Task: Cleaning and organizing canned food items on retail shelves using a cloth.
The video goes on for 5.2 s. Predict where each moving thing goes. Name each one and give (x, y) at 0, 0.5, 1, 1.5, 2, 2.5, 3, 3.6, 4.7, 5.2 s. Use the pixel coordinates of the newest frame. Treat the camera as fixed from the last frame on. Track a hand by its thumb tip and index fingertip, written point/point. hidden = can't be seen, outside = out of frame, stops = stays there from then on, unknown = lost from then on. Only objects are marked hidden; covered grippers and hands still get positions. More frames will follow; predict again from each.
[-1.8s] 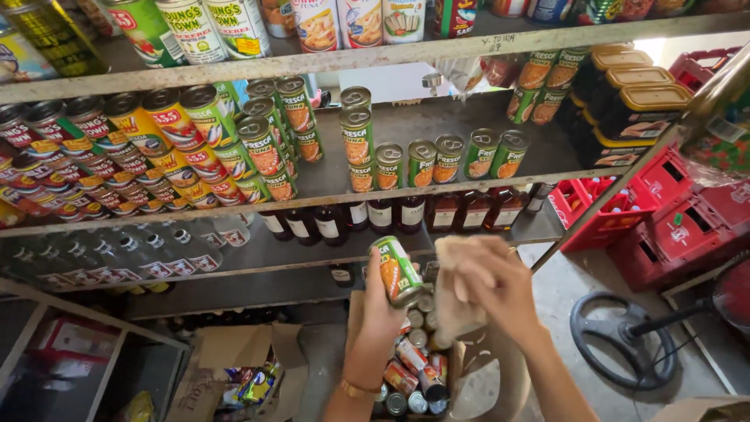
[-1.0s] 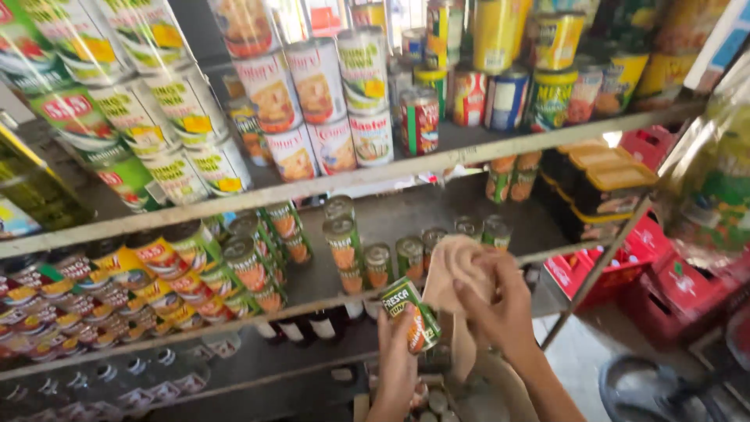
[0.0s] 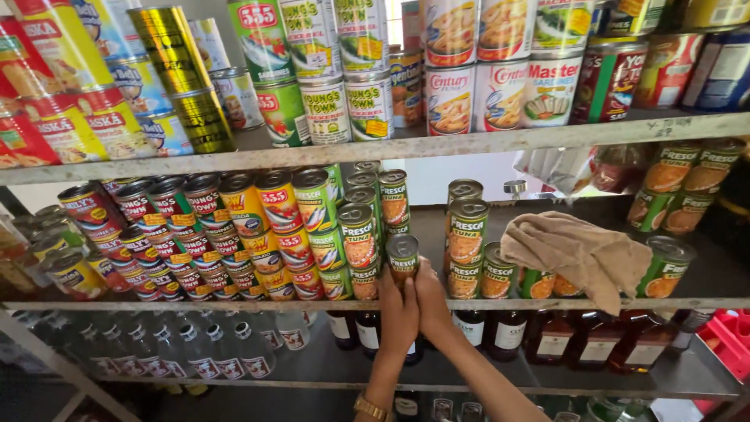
beige cloth: (577, 252) (577, 252) (577, 252) (577, 252) (577, 252) (577, 252) (535, 255) (542, 367) (584, 417) outside
green Fresca tuna can: (403, 259) (396, 254) (397, 246) stops
green Fresca tuna can: (498, 272) (498, 272) (498, 272) (498, 272) (506, 276) (536, 268) (534, 298) (546, 402) outside outside
left hand: (410, 279)/(391, 260) (410, 281)/(392, 261) (417, 268)/(398, 256) (444, 284)/(438, 273) (516, 293)/(486, 253) (549, 285)/(522, 238) (582, 298)/(533, 256) (628, 409)/(560, 332) outside/(575, 399) outside
right hand: (403, 280)/(414, 258) (411, 273)/(410, 260) (401, 265)/(410, 260) (467, 307)/(457, 288) (518, 281)/(527, 263) (554, 273)/(579, 265) (587, 237)/(589, 208) (616, 382)/(592, 341) outside/(639, 402) outside

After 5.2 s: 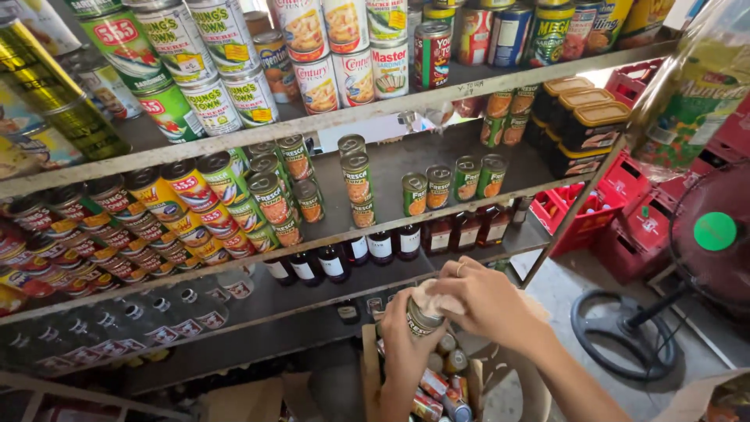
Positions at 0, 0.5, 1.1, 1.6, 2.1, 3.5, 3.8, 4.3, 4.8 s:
beige cloth: (443, 300) (428, 302) (437, 267) (418, 303) (416, 298) (392, 281) (418, 274) (424, 277) (416, 257)
green Fresca tuna can: (423, 315) (404, 308) (395, 297) (397, 310) (402, 316) hidden (404, 295) (414, 302) (415, 302)
left hand: (446, 324)/(419, 293) (434, 313)/(404, 288) (400, 283)/(375, 276) (365, 290)/(387, 283) (374, 301)/(394, 295) (380, 287)/(391, 275) (379, 279)/(396, 275) (392, 283)/(409, 282) (393, 283)/(406, 279)
right hand: (445, 314)/(431, 294) (437, 324)/(418, 308) (436, 278)/(426, 258) (408, 276)/(396, 261) (410, 277)/(401, 259) (399, 308)/(396, 274) (423, 260)/(409, 254) (428, 263)/(415, 251) (422, 260)/(416, 243)

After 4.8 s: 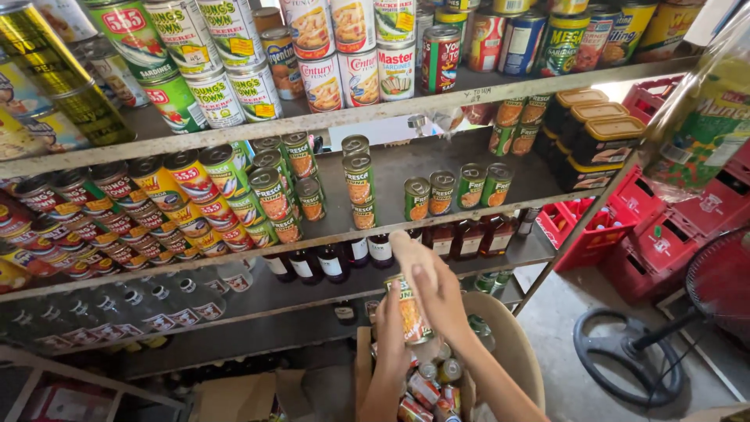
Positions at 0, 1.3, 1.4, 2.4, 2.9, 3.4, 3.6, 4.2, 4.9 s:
beige cloth: (412, 264) (425, 318) (423, 319) (411, 300) (408, 278) (405, 275) (435, 286) (416, 303) (412, 272)
green Fresca tuna can: (409, 309) (381, 307) (378, 305) (388, 310) (398, 324) (395, 316) (399, 308) (388, 300) (398, 263)
left hand: (387, 289)/(401, 285) (362, 299)/(387, 294) (362, 298)/(390, 295) (360, 298)/(386, 291) (369, 305)/(390, 303) (412, 316)/(390, 293) (431, 320)/(401, 283) (421, 311)/(394, 280) (385, 261)/(396, 252)
right hand: (417, 267)/(412, 250) (414, 332)/(404, 306) (409, 341)/(393, 316) (405, 285)/(397, 267) (408, 271)/(396, 259) (402, 276)/(399, 246) (439, 296)/(417, 264) (434, 318)/(405, 307) (425, 284)/(427, 242)

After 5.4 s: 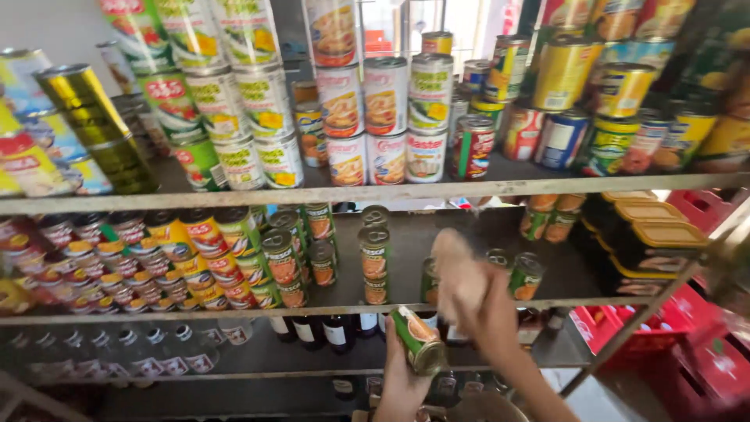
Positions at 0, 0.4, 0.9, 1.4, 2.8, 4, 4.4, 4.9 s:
green Fresca tuna can: (417, 340) (371, 358) (331, 281) (318, 239) (328, 239) stops
green Fresca tuna can: (525, 277) (525, 277) (525, 277) (525, 277) (525, 277) (553, 279) (551, 281) (581, 279)
left hand: (389, 324)/(416, 320) (374, 348)/(359, 338) (314, 321)/(310, 303) (294, 289)/(300, 270) (494, 304)/(499, 311) (567, 258)/(579, 246) (562, 264)/(579, 254) (616, 280)/(589, 248)
right hand: (459, 296)/(485, 265) (442, 307)/(445, 294) (321, 312)/(333, 285) (304, 265)/(318, 242) (505, 322)/(497, 317) (568, 296)/(570, 273) (571, 297)/(564, 268) (584, 294)/(598, 262)

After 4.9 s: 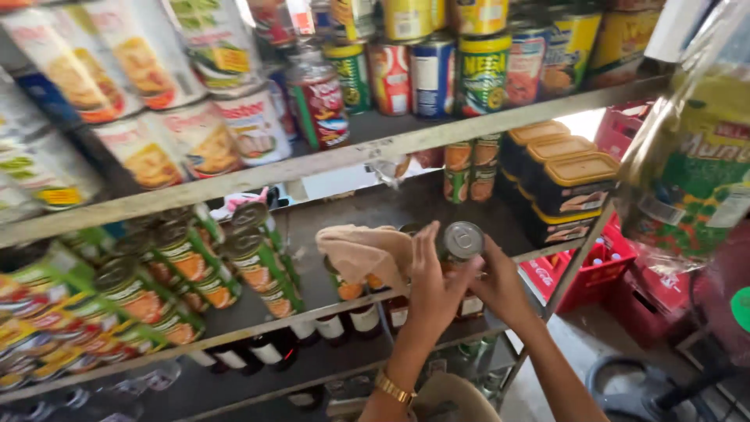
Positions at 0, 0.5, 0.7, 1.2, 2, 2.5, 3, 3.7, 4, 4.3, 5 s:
beige cloth: (366, 253) (343, 250) (344, 246) (305, 381) outside (294, 414) outside outside outside outside (291, 418)
green Fresca tuna can: (462, 249) (323, 323) (317, 335) outside outside outside outside outside outside outside outside
left hand: (472, 253)/(439, 219) (330, 331)/(312, 314) (319, 347)/(299, 327) outside outside outside outside outside outside outside outside
right hand: (461, 268)/(471, 228) (325, 254)/(324, 219) (330, 263)/(331, 245) outside outside outside outside outside outside outside outside

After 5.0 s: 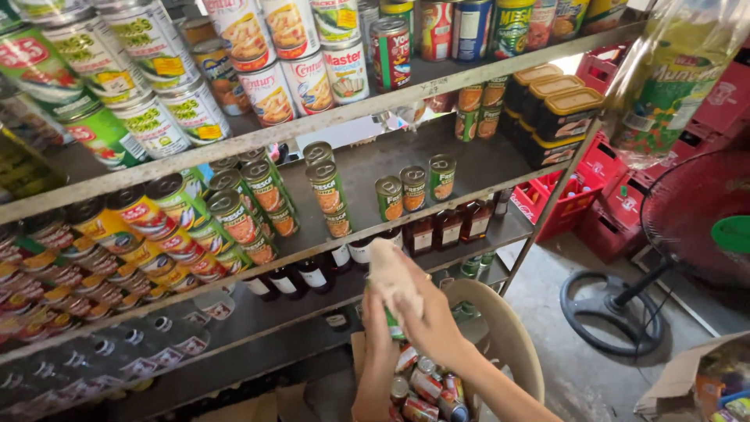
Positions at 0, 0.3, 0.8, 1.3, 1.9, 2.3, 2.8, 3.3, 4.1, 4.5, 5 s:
beige cloth: (394, 279) (389, 288) (383, 310) (378, 301) (399, 275) (386, 282) (380, 283) (386, 278) (409, 271) (425, 222) (398, 164)
green Fresca tuna can: (394, 322) hidden hidden hidden hidden hidden hidden hidden (388, 286) (401, 239) (377, 228)
left hand: (370, 282)/(381, 276) (359, 275)/(377, 273) (345, 289)/(375, 284) (354, 294)/(366, 290) (378, 282)/(389, 279) (369, 288)/(379, 278) (363, 289)/(370, 283) (365, 283)/(379, 280) (365, 267)/(383, 262) (401, 225)/(398, 217) (382, 218)/(365, 207)
right hand: (400, 296)/(398, 254) (388, 319)/(393, 276) (377, 338)/(388, 293) (371, 330)/(384, 286) (399, 295)/(405, 266) (384, 309)/(397, 267) (382, 307)/(387, 272) (389, 300)/(391, 263) (421, 262)/(407, 250) (429, 229)/(441, 210) (400, 179)/(404, 159)

